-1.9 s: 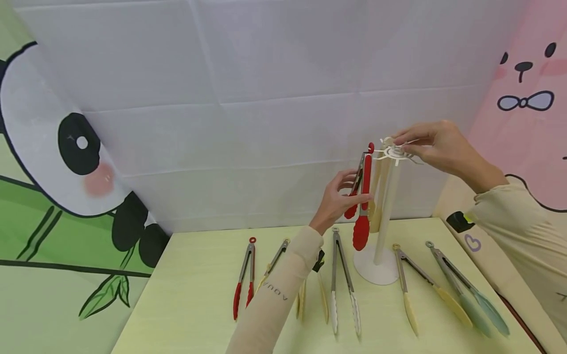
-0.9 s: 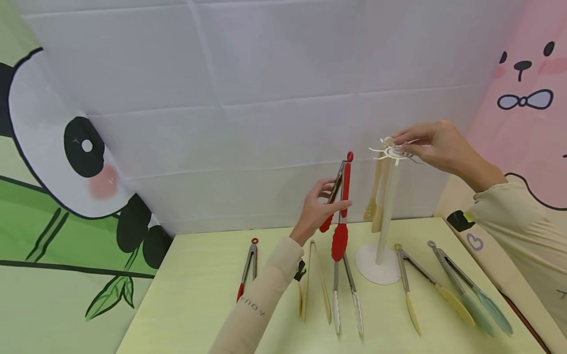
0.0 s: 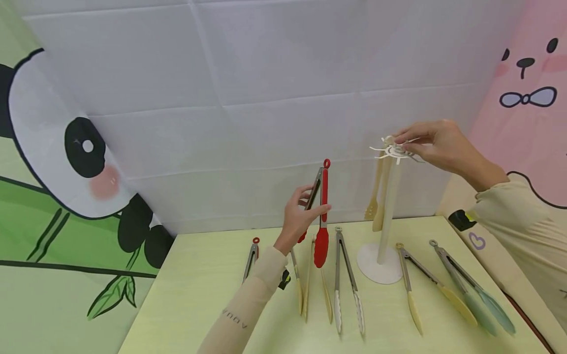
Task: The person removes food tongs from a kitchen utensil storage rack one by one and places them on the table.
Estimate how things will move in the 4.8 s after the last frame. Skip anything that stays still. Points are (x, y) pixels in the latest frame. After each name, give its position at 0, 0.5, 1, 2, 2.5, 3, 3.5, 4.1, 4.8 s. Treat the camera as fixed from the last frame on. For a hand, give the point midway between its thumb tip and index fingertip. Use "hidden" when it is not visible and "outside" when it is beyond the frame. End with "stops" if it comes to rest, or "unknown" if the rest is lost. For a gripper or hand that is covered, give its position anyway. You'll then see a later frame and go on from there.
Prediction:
large red-tipped steel tongs: (321, 207) (304, 215) (291, 218) (259, 230) (243, 236) (233, 244) (226, 252) (221, 264) (221, 271)
left hand: (313, 195) (298, 201) (284, 204) (252, 216) (237, 222) (228, 229) (219, 237) (215, 250) (216, 256)

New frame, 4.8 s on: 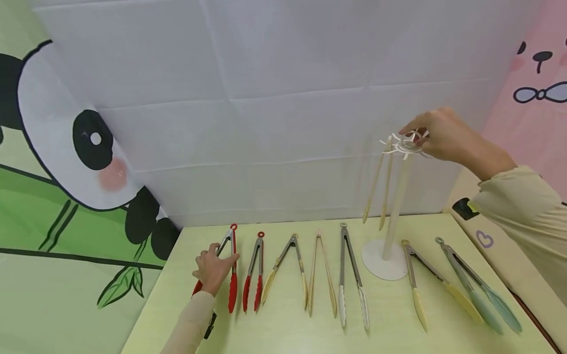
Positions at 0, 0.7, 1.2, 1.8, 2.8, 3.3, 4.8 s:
large red-tipped steel tongs: (227, 264) (228, 265) (231, 263) (234, 265) (235, 278) stops
left hand: (221, 249) (223, 253) (226, 253) (229, 256) (230, 241) (241, 226) (288, 188)

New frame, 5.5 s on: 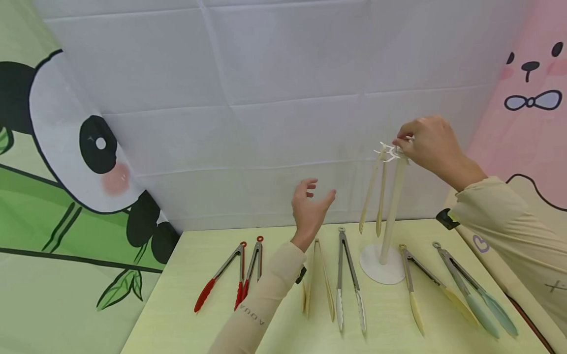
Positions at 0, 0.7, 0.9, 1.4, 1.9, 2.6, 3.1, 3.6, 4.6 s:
beige tongs with slotted tips: (375, 191) (375, 191) (375, 191) (375, 191) (375, 191) (375, 185) (363, 180) (348, 184) (325, 190)
left hand: (318, 185) (343, 183) (349, 182) (363, 181) (371, 184) (367, 183) (354, 178) (340, 180) (319, 187)

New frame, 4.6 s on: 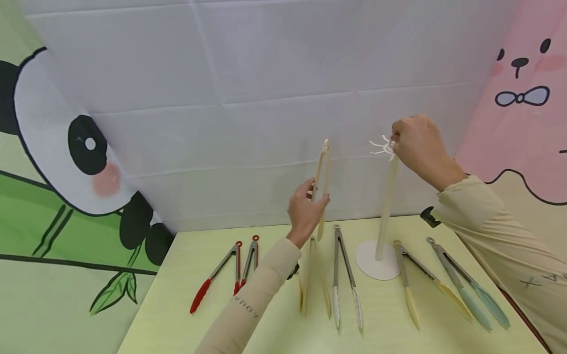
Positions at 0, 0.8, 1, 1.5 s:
beige tongs with slotted tips: (321, 187) (291, 196) (286, 199) (268, 207)
left hand: (314, 185) (286, 194) (280, 196) (263, 204)

